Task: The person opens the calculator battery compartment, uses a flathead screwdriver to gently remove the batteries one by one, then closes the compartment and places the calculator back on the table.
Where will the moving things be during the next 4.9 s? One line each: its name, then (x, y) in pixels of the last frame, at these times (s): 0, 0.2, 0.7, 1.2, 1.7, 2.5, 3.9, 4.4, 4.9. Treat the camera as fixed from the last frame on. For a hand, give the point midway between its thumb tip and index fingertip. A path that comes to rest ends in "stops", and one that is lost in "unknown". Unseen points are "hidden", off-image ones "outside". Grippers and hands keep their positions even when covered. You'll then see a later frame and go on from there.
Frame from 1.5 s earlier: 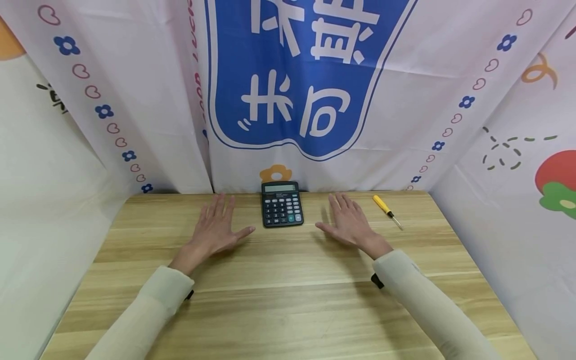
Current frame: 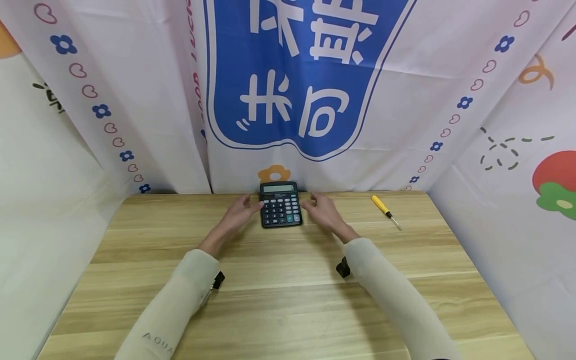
black desktop calculator: (280, 204) (280, 204) (281, 204) (281, 204) (281, 204) (281, 206) (281, 229) stops
left hand: (248, 197) (251, 197) (254, 196) (257, 197) (256, 197) (255, 205) (254, 228) (256, 229) (260, 226)
right hand: (298, 197) (295, 196) (289, 195) (288, 195) (288, 199) (286, 205) (286, 225) (288, 225) (291, 217)

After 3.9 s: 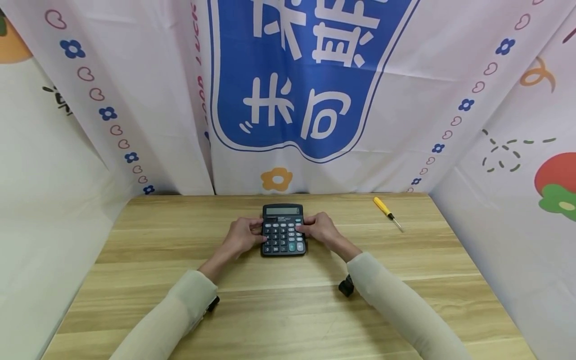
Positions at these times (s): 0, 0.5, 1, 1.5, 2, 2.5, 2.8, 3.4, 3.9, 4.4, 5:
black desktop calculator: (284, 230) (284, 231) (285, 230) (285, 230) (285, 231) (285, 230) (285, 231) (285, 229) (284, 223) (285, 218) (287, 209)
left hand: (257, 229) (258, 230) (262, 227) (273, 240) (276, 245) (276, 244) (276, 244) (276, 243) (274, 234) (271, 225) (268, 218)
right hand: (288, 226) (290, 226) (293, 218) (292, 210) (289, 209) (288, 210) (288, 210) (289, 210) (291, 206) (291, 204) (290, 196)

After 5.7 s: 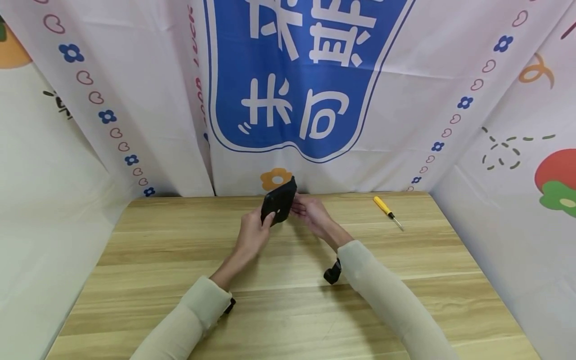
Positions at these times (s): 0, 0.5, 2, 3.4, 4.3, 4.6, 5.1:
black desktop calculator: (279, 202) (275, 202) (279, 220) (280, 233) stops
small black battery cover: hidden hidden (285, 206) (280, 218) stops
left hand: (267, 211) (264, 210) (262, 218) (255, 241) stops
right hand: (284, 196) (282, 199) (287, 201) (282, 210) stops

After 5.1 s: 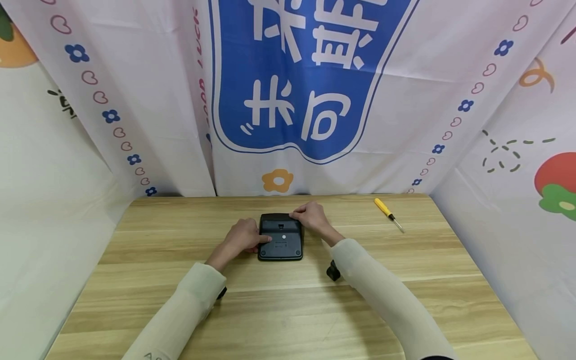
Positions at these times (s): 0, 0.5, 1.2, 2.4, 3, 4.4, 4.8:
left hand: (257, 244) (256, 243) (259, 223) (268, 227) (268, 228) unknown
right hand: (282, 214) (283, 213) (277, 212) (269, 225) (269, 224) (274, 227) (274, 227)

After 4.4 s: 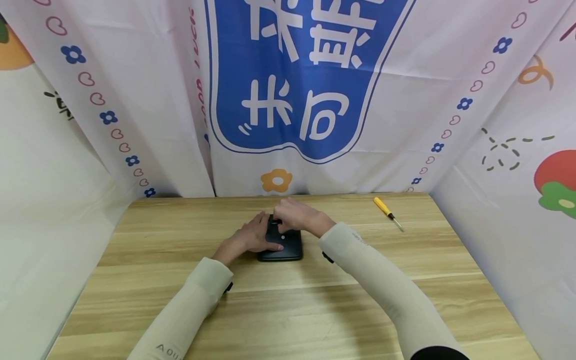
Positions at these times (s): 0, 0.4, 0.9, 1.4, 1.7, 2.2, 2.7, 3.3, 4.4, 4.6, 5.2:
small black battery cover: (278, 220) (278, 221) (278, 218) (279, 215) (281, 211) (283, 205) (290, 203) (305, 201) (336, 200) (338, 200) (343, 196)
right hand: (273, 227) (273, 227) (269, 224) (271, 215) (274, 210) (275, 202) (284, 199) (298, 198) (328, 196) (330, 196) (334, 198)

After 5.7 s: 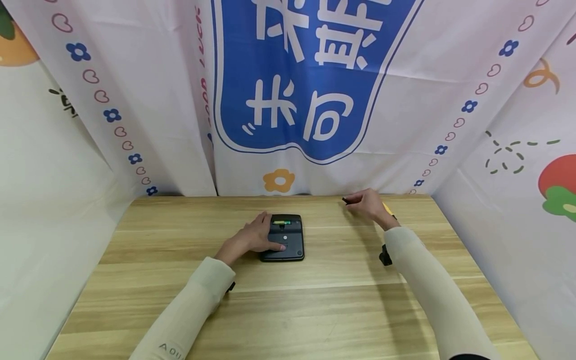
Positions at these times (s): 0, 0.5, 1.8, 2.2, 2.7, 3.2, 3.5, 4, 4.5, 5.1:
yellow-handled screwdriver: (391, 213) (391, 213) (391, 213) (391, 213) (391, 213) (380, 203) (380, 203) (378, 202) (379, 200) (382, 191)
right hand: (337, 203) (337, 207) (350, 195) (360, 195) (367, 200) (369, 202) (370, 202) (370, 204) (372, 203) (375, 193)

